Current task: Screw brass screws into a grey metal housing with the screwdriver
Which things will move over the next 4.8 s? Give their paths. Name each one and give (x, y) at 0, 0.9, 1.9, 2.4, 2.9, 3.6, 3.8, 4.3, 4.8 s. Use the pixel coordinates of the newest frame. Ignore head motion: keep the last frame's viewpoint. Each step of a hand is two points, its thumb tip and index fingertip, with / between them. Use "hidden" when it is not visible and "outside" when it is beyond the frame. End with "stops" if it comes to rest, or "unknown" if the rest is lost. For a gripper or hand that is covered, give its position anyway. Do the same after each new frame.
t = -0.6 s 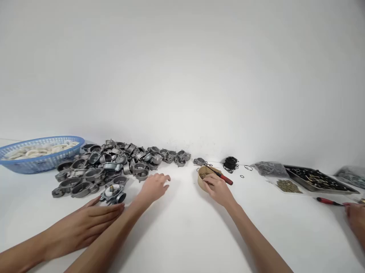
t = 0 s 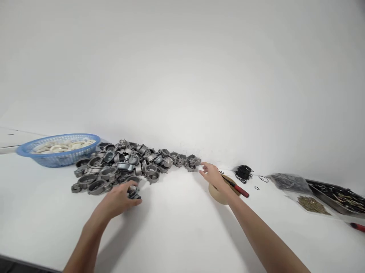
grey metal housing body with white insert: (133, 193) (189, 200) (187, 202) (192, 200) (193, 200) (194, 202) stops
grey metal housing cover: hidden (206, 168) (190, 196) (193, 194) (194, 194) (195, 196) stops
left hand: (140, 198)/(137, 186) (189, 219)/(195, 191) (188, 211)/(194, 189) (187, 202)/(191, 176) (194, 206)/(193, 187) (194, 205)/(197, 188) (194, 208)/(197, 188) stops
right hand: (201, 170)/(200, 165) (209, 170)/(206, 164) (188, 185)/(189, 187) (213, 193)/(213, 183) (219, 196)/(222, 200) (220, 196)/(223, 200) stops

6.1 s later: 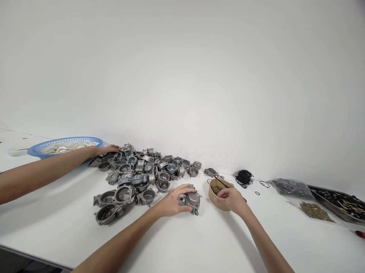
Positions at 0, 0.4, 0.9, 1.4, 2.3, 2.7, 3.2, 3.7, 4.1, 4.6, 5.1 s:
small brass screw: hidden (216, 190) (196, 196) (187, 190) (187, 197) (187, 198) (187, 198) (187, 198) (187, 200) (187, 200) hidden
left hand: (192, 211)/(195, 190) (192, 210)/(195, 190) (196, 197)/(198, 197) (185, 192)/(190, 190) (185, 197)/(189, 199) (184, 198)/(189, 200) (184, 199)/(189, 201) (186, 199)/(189, 200) (186, 201)/(188, 201) (187, 202)/(188, 201) (170, 199)/(172, 189)
right hand: (217, 197)/(219, 199) (215, 189)/(216, 191) (197, 199)/(197, 200) (212, 192)/(217, 204) (217, 201)/(226, 207) (218, 201)/(227, 207) (222, 204)/(229, 211) (222, 204)/(227, 210) (227, 207)/(231, 212) (226, 201)/(229, 211) (228, 202)/(223, 206)

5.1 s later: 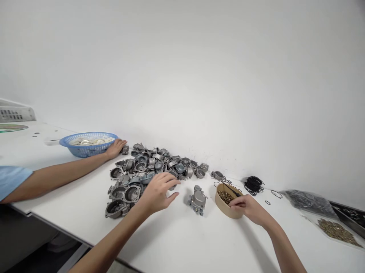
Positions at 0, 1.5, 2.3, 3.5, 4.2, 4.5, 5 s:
red-handled screwdriver: (240, 196) (240, 196) (240, 196) (238, 171) (216, 180) stops
small brass screw: (229, 206) (216, 195) (208, 200) hidden hidden hidden hidden
left hand: (177, 196)/(180, 187) (206, 207)/(204, 190) (202, 208)/(208, 195) (201, 207)/(202, 193) stops
right hand: (234, 207)/(229, 210) (220, 196)/(216, 196) (210, 201)/(208, 202) (243, 174)/(239, 168) (222, 178)/(218, 175) (220, 178)/(217, 176) (220, 181)/(216, 180)

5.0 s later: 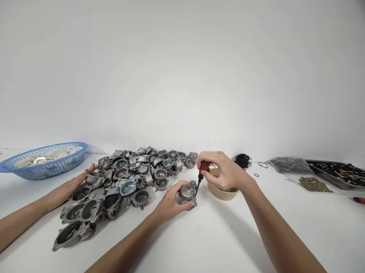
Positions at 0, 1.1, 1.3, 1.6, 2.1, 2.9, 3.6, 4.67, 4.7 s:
red-handled screwdriver: (201, 174) (202, 172) (202, 172) (202, 171) (196, 173) (193, 175) (194, 175) (185, 177) (185, 177)
left hand: (192, 202)/(191, 188) (192, 202)/(191, 188) (191, 203)/(191, 188) (192, 203)/(191, 188) (192, 202)/(192, 185) (194, 208)/(195, 185) (193, 209)/(195, 185) (190, 215)/(192, 189) (190, 215)/(192, 189)
right hand: (206, 172)/(201, 172) (207, 170)/(202, 169) (207, 170)/(203, 169) (206, 168)/(202, 167) (194, 172)/(186, 160) (192, 172)/(185, 160) (195, 170)/(186, 158) (185, 174)/(179, 157) (185, 174)/(179, 157)

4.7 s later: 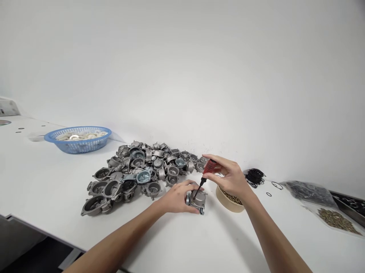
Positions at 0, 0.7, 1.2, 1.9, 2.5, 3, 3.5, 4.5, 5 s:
red-handled screwdriver: (205, 176) (207, 175) (207, 178) (208, 181) (208, 178) (208, 178) (208, 178) (207, 177) (233, 167)
right hand: (205, 174)/(201, 157) (208, 173)/(204, 155) (206, 174)/(202, 157) (209, 178)/(201, 164) (209, 175)/(202, 161) (210, 175)/(203, 160) (206, 178)/(202, 161) (205, 175)/(202, 162) (231, 169)/(238, 167)

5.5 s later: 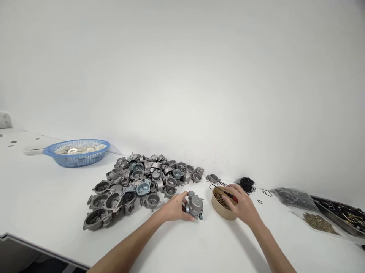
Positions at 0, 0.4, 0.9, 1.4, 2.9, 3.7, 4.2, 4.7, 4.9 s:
grey metal housing body with white insert: (194, 209) (205, 213) (280, 213) hidden (300, 219) hidden hidden hidden hidden
grey metal housing cover: (196, 203) (207, 207) (281, 209) hidden (300, 214) hidden hidden hidden hidden
red-handled screwdriver: (227, 194) (233, 200) stops
grey metal bowl-shaped casting: hidden hidden hidden hidden hidden (114, 190) (111, 200) (109, 194) (157, 151)
left hand: (194, 223)/(189, 192) (192, 221)/(196, 198) (190, 216)/(194, 206) (128, 207)/(123, 189) (169, 156)/(167, 151) (124, 191)/(120, 182) (118, 205)/(117, 191) (119, 196)/(115, 185) (163, 156)/(156, 149)
right hand: (224, 199)/(221, 193) (206, 216)/(200, 194) (273, 206)/(281, 202) unknown

